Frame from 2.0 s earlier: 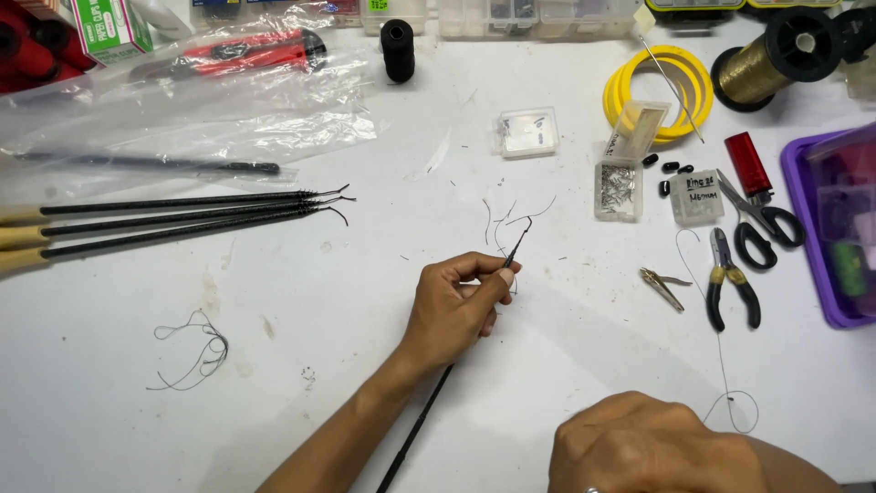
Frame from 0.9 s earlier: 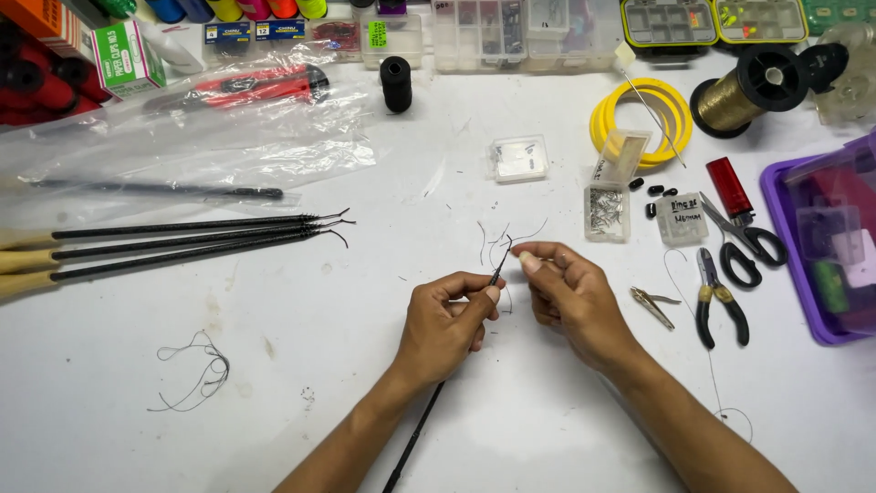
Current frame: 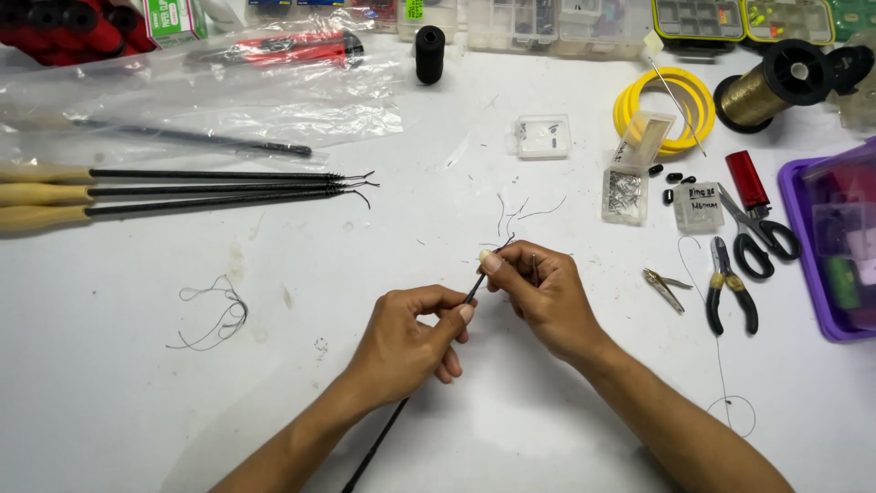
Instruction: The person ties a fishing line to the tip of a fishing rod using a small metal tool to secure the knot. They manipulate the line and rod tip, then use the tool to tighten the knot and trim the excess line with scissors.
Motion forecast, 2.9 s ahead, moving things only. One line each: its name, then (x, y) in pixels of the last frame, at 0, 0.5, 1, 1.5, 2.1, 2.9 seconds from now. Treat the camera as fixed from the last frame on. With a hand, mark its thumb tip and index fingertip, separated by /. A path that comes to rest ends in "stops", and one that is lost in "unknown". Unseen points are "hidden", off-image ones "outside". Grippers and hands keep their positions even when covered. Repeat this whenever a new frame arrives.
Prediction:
thin black fishing rod: (400, 409) (379, 446) (364, 476) (364, 482) outside outside
large silver nail clipper: hidden (498, 368) (476, 410) (471, 437) (548, 468) (518, 462)
left hand: (472, 311)/(477, 315) (367, 474)/(384, 459) outside/(358, 490) outside/(362, 489) outside outside
right hand: (487, 257)/(487, 280) (436, 361)/(434, 373) (413, 406)/(415, 423) (411, 434)/(417, 447) (492, 457)/(488, 458) (464, 446)/(464, 441)

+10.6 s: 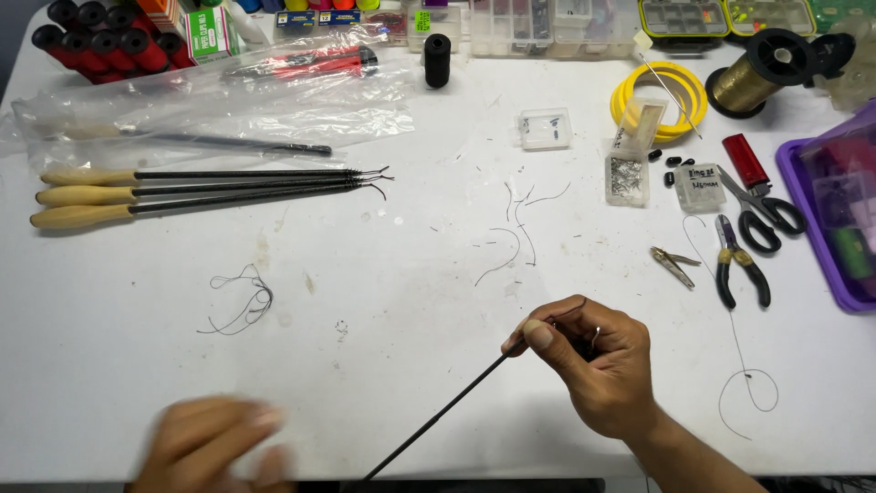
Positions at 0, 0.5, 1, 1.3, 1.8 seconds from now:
thin black fishing rod: (427, 426) (537, 347) (536, 339) (513, 336) (560, 367)
large silver nail clipper: (589, 342) (624, 333) (614, 294) (614, 221) (555, 158)
left hand: (351, 428)/(337, 396) (533, 360)/(550, 316) (523, 356)/(553, 317) (502, 352)/(532, 314) (545, 385)/(579, 341)
right hand: (530, 328)/(523, 339) (569, 317)/(564, 329) (621, 292)/(616, 263) (625, 197)/(595, 204) (553, 164)/(568, 152)

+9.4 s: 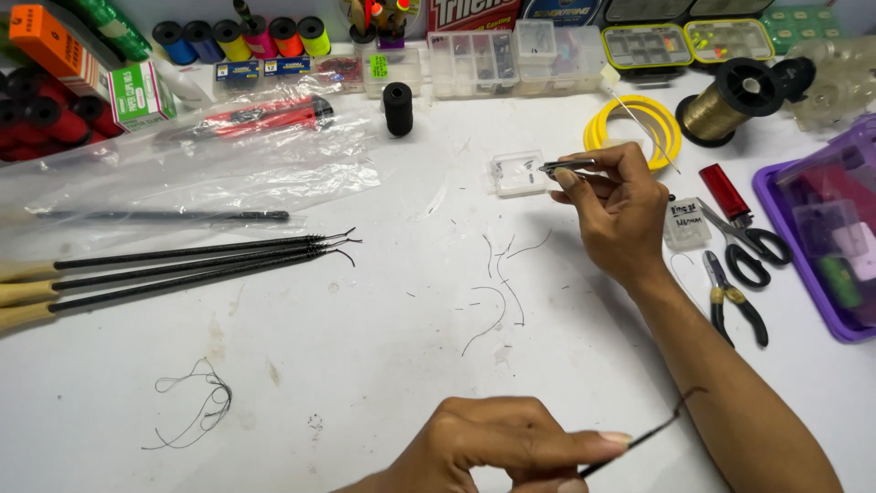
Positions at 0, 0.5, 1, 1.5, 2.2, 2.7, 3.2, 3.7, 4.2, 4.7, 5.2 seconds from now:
thin black fishing rod: (597, 467) (612, 453) (637, 456) (630, 445) stops
large silver nail clipper: (569, 167) (794, 417) outside outside outside outside outside outside outside outside outside
left hand: (579, 488)/(612, 437) (590, 476)/(632, 420) (617, 473)/(654, 418) (613, 469)/(648, 415) (613, 469)/(647, 419) (610, 467)/(644, 416) (612, 468)/(645, 419) stops
right hand: (562, 173)/(583, 168) (796, 446)/(865, 428) outside outside outside outside outside outside outside outside outside

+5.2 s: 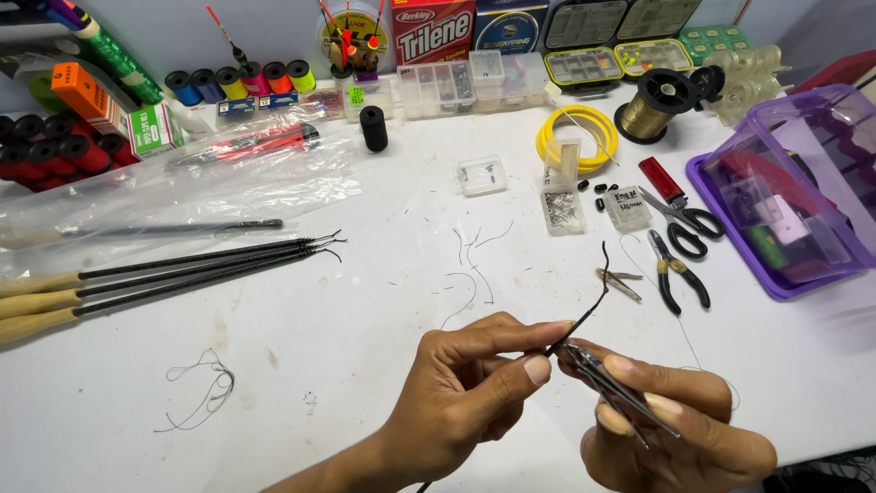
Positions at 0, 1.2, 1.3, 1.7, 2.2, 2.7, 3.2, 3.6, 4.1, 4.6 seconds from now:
thin black fishing rod: (550, 349) (552, 351) (552, 350) (552, 350) (552, 351) (553, 351) (551, 352) (549, 350) (540, 352) (489, 349)
large silver nail clipper: (620, 390) (619, 393) (619, 393) (619, 392) (619, 394) (621, 394) (625, 394) (644, 394) (671, 332) (514, 235)
left hand: (540, 369)/(563, 330) (540, 368)/(563, 328) (540, 368)/(563, 330) (541, 370)/(565, 329) (542, 369)/(564, 330) (541, 370)/(565, 331) (540, 368)/(564, 329) (535, 362)/(565, 327) (527, 361)/(560, 328) (477, 358)/(512, 316)
right hand: (604, 399)/(661, 397) (602, 404)/(661, 398) (602, 403)/(660, 400) (601, 404)/(662, 403) (599, 406)/(664, 405) (600, 409)/(667, 404) (601, 418)/(671, 403) (625, 417)/(700, 410) (671, 364)/(724, 338) (513, 247)/(530, 228)

